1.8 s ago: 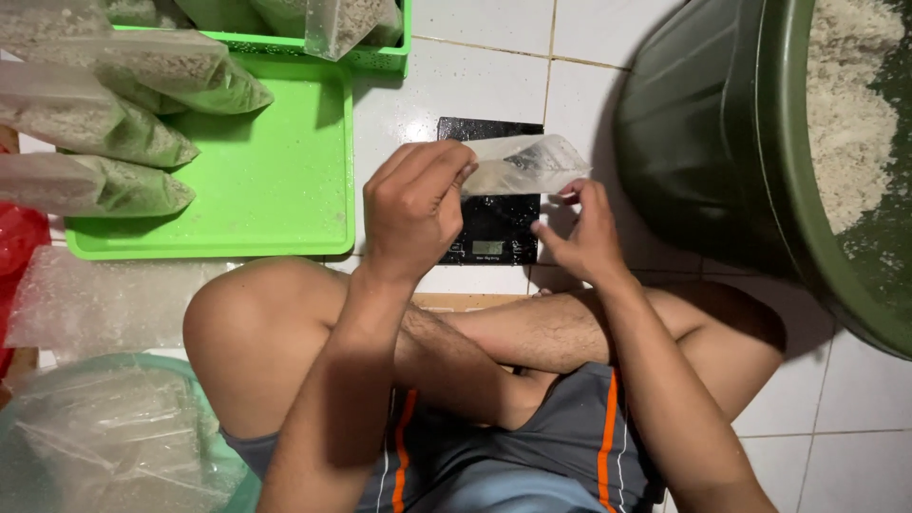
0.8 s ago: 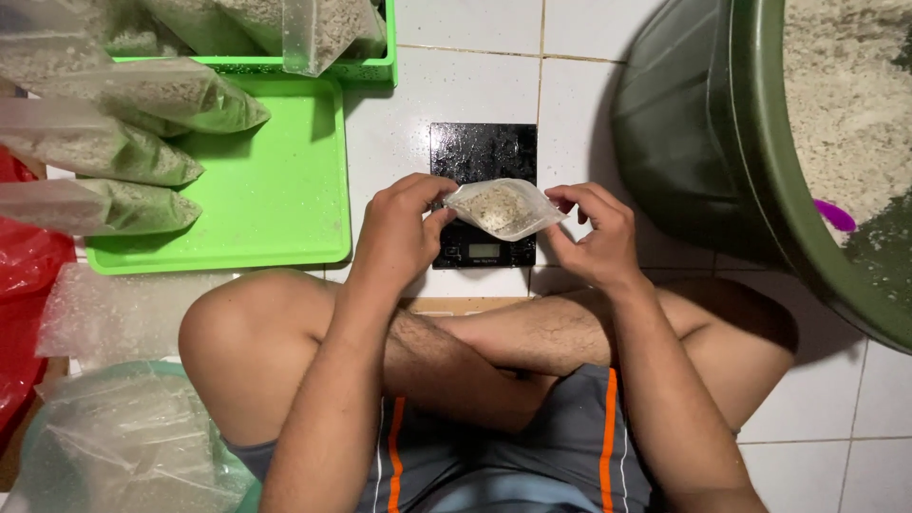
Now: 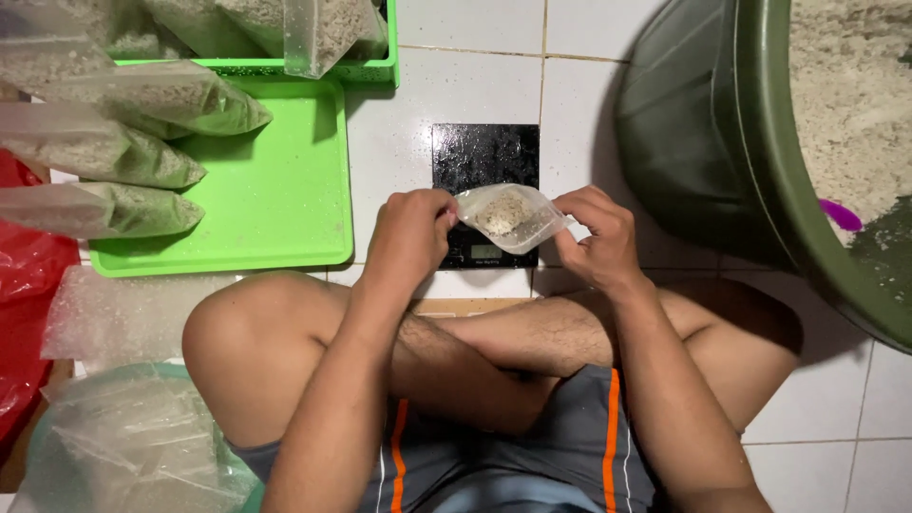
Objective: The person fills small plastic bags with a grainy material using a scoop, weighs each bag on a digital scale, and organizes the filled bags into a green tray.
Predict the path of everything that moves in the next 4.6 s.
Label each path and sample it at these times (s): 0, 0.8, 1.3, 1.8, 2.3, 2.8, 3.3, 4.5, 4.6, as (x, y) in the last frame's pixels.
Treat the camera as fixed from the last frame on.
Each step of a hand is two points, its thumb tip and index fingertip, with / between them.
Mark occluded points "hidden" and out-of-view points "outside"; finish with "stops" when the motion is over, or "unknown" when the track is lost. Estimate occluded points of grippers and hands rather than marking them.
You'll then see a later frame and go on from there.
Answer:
small clear plastic zip bag: (507, 218) (505, 198) (505, 198) (505, 198) (505, 198) (505, 198) (493, 196) (479, 207) (483, 203)
purple plastic scoop: (841, 215) (841, 215) (879, 109) (835, 129) outside outside outside (527, 288) (521, 295)
left hand: (450, 222)/(458, 217) (412, 197)/(410, 178) (420, 202)/(399, 177) (426, 199)/(404, 172) (413, 206)/(415, 173) (430, 196)/(427, 159) (443, 194)/(439, 157) (438, 203)/(424, 149) (438, 201)/(424, 150)
right hand: (557, 218)/(549, 211) (842, 174)/(858, 145) (808, 140)/(806, 167) (762, 152)/(751, 159) (874, 134)/(854, 147) outside (893, 190)/(893, 177) (591, 214)/(592, 214) (571, 224)/(574, 220)

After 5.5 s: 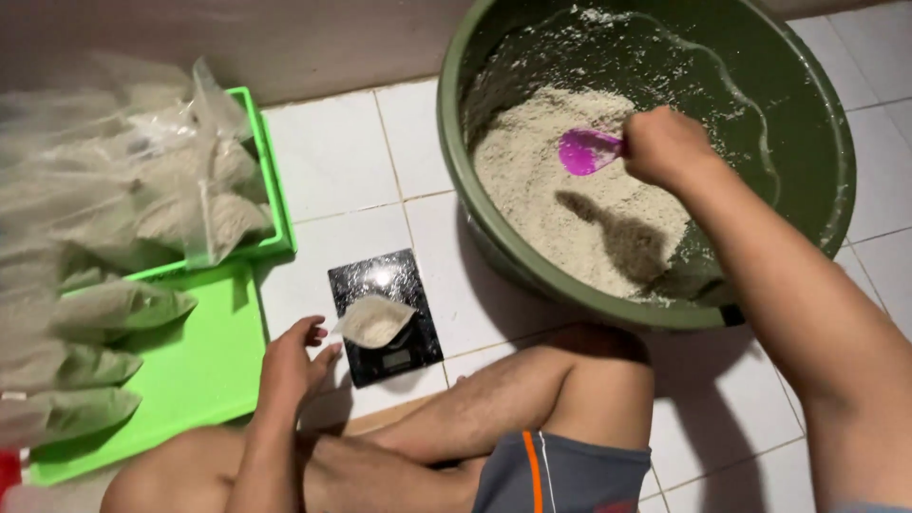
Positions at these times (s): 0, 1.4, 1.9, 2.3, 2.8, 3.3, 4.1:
small clear plastic zip bag: (375, 322) (375, 322) (367, 321) (357, 326) (356, 329) (364, 324) (375, 318)
purple plastic scoop: (594, 150) (633, 153) (509, 236) (406, 304) (392, 309) (383, 316) (597, 123)
left hand: (334, 353)/(322, 323) (336, 336)/(327, 310) (333, 338)/(322, 306) (328, 338)/(312, 308) (328, 337)/(307, 306) (333, 335)/(313, 306) (327, 342)/(312, 311)
right hand: (639, 154)/(640, 159) (665, 180)/(665, 172) (556, 263)/(550, 248) (444, 322)/(439, 309) (431, 317)/(427, 309) (419, 316)/(401, 305) (644, 148)/(644, 123)

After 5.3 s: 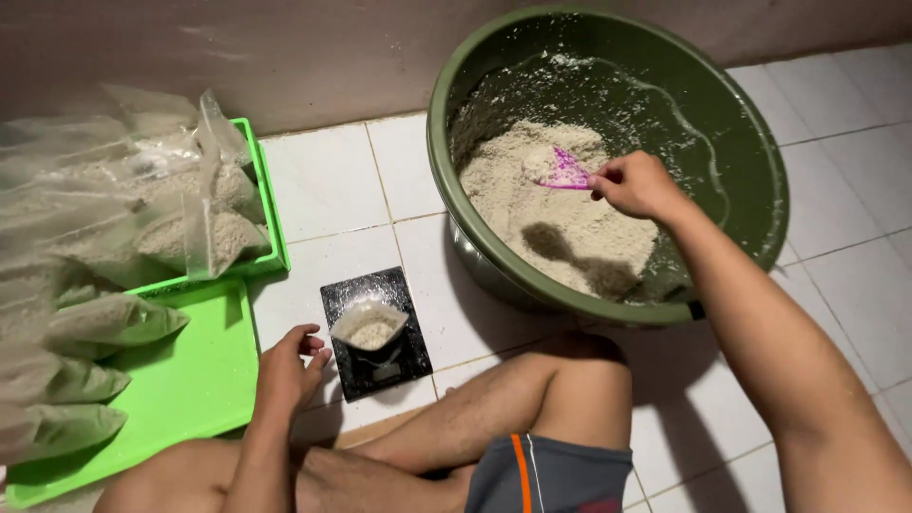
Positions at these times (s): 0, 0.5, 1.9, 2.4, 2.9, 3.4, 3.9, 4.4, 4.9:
small clear plastic zip bag: (369, 326) (369, 326) (349, 339) (348, 342) (355, 336) (366, 331) stops
purple plastic scoop: (567, 172) (586, 182) (384, 320) (379, 326) (389, 321) (578, 172) (552, 180) (528, 203) (572, 184)
left hand: (325, 359)/(315, 334) (330, 356)/(322, 331) (324, 354)/(315, 325) (325, 354)/(316, 325) (329, 353)/(320, 325) (332, 351)/(327, 320) (324, 377)/(320, 350) (323, 374)/(314, 344) (329, 372)/(322, 340)
right hand: (594, 187)/(594, 189) (611, 203)/(609, 199) (423, 331)/(411, 321) (419, 327)/(403, 315) (434, 324)/(414, 313) (620, 198)/(619, 179) (584, 179)/(581, 179) (551, 207)/(557, 217) (598, 194)/(602, 207)

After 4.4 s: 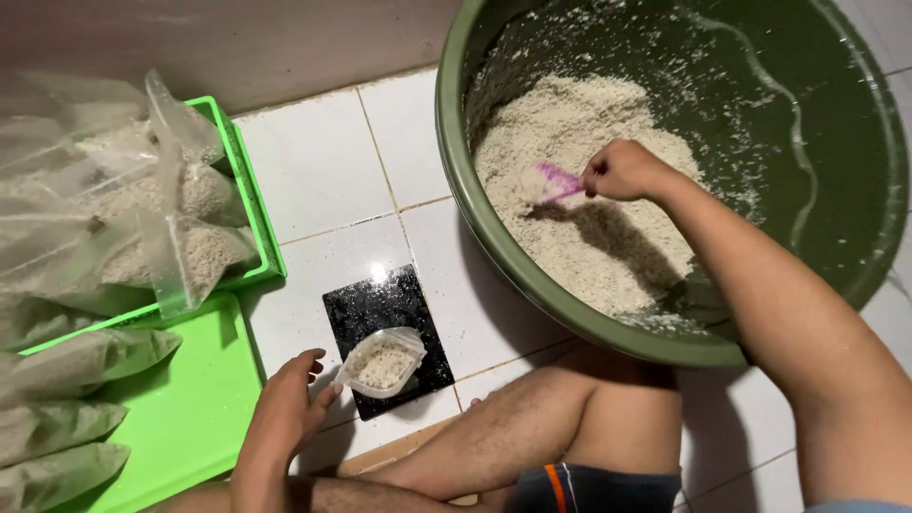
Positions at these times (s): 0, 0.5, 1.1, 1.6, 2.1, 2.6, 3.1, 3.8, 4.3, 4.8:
small clear plastic zip bag: (382, 362) (382, 362) (382, 362) (368, 357) (358, 363) (364, 362) (378, 353) (366, 357) (370, 352) (375, 345)
purple plastic scoop: (560, 182) (617, 158) (646, 174) (454, 292) (419, 309) (414, 334) (650, 204) hidden hidden hidden
left hand: (332, 392)/(321, 357) (340, 386)/(329, 350) (340, 369)/(323, 338) (341, 376)/(317, 345) (339, 381)/(315, 351) (338, 382)/(325, 360) (334, 379)/(332, 362) (319, 385)/(318, 373) (315, 381)/(317, 369) (318, 377)/(320, 366)
right hand: (588, 187)/(596, 199) (652, 177)/(655, 191) (695, 220)/(691, 204) (491, 358)/(480, 338) (454, 354)/(440, 342) (440, 388)/(422, 373) (703, 249)/(710, 227) (402, 304)/(351, 314) (379, 328)/(327, 357) (408, 359)/(383, 319)

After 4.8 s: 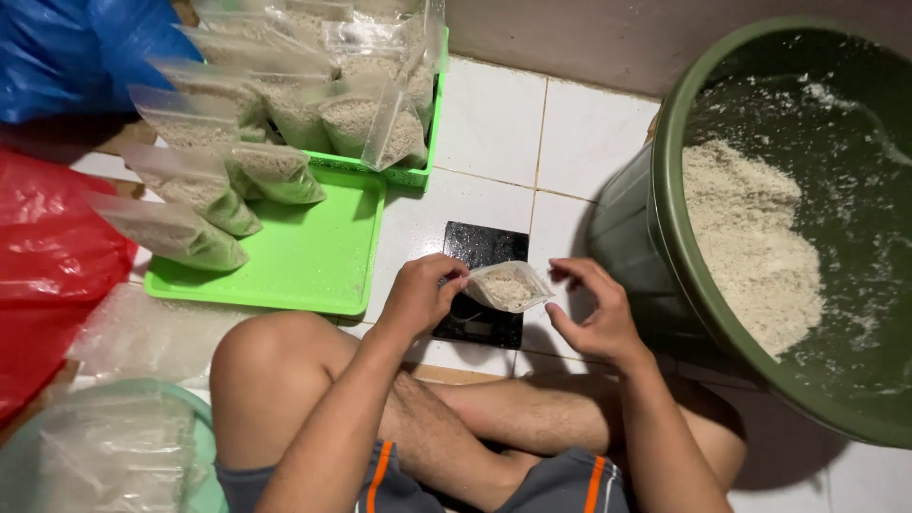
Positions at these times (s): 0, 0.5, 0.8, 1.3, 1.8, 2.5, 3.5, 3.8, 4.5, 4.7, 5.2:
purple plastic scoop: hidden hidden hidden (709, 292) (709, 292) (709, 292) (709, 292) (709, 292) (775, 276) (755, 297) (739, 276)
left hand: (461, 284)/(466, 276) (468, 279)/(474, 275) (469, 278)/(473, 275) (467, 276)/(470, 276) (462, 280)/(469, 279) (459, 277)/(467, 269) (434, 292)/(432, 275) (425, 296)/(427, 278) (436, 290)/(434, 271) (435, 291)/(431, 272) (428, 303)/(434, 280)
right hand: (547, 306)/(552, 262) (540, 280)/(558, 261) (544, 284)/(561, 258) (539, 295)/(549, 263) (539, 295)/(544, 259) (542, 282)/(545, 279) (709, 318)/(715, 330) (685, 340)/(686, 340) (784, 300)/(772, 283) (772, 316)/(751, 295) (750, 300)/(750, 298)

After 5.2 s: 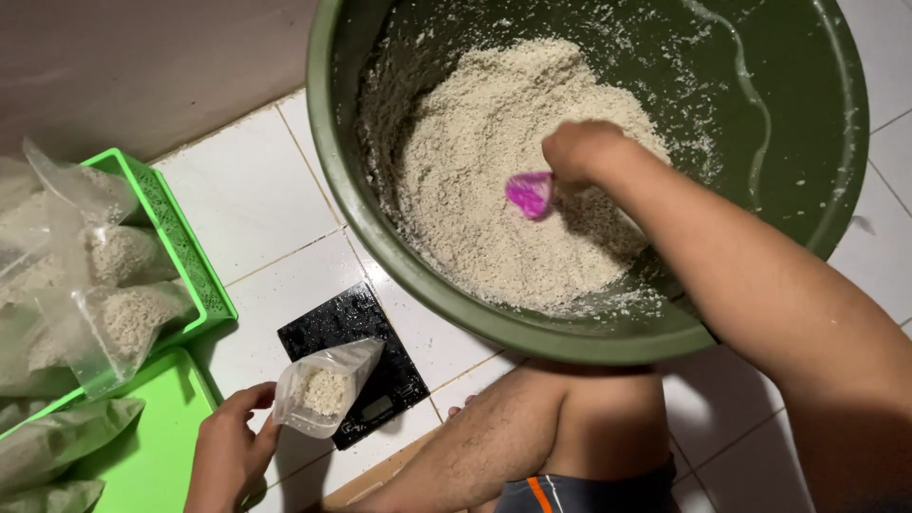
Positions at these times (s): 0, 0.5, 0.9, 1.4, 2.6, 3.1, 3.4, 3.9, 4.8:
small clear plastic zip bag: (326, 386) (326, 386) (326, 386) (326, 386) (300, 411) (297, 405) (306, 401) stops
purple plastic scoop: (536, 191) (512, 221) (539, 170) (562, 200) (242, 501) (240, 486) (232, 503) (447, 173) (475, 199)
left hand: (278, 425)/(273, 393) (281, 415)/(273, 394) (289, 411)/(278, 389) (291, 411)/(282, 390) (278, 420)/(207, 381) (279, 409)/(174, 383) (286, 410)/(191, 374) (280, 400)/(198, 360) (274, 409)/(215, 363)
right hand: (580, 187)/(580, 183) (538, 209)/(562, 212) (574, 154)/(589, 154) (609, 189)/(615, 187) (377, 411)/(372, 393) (353, 411)/(354, 404) (371, 410)/(350, 382) (579, 139)/(575, 120) (514, 186)/(535, 200)

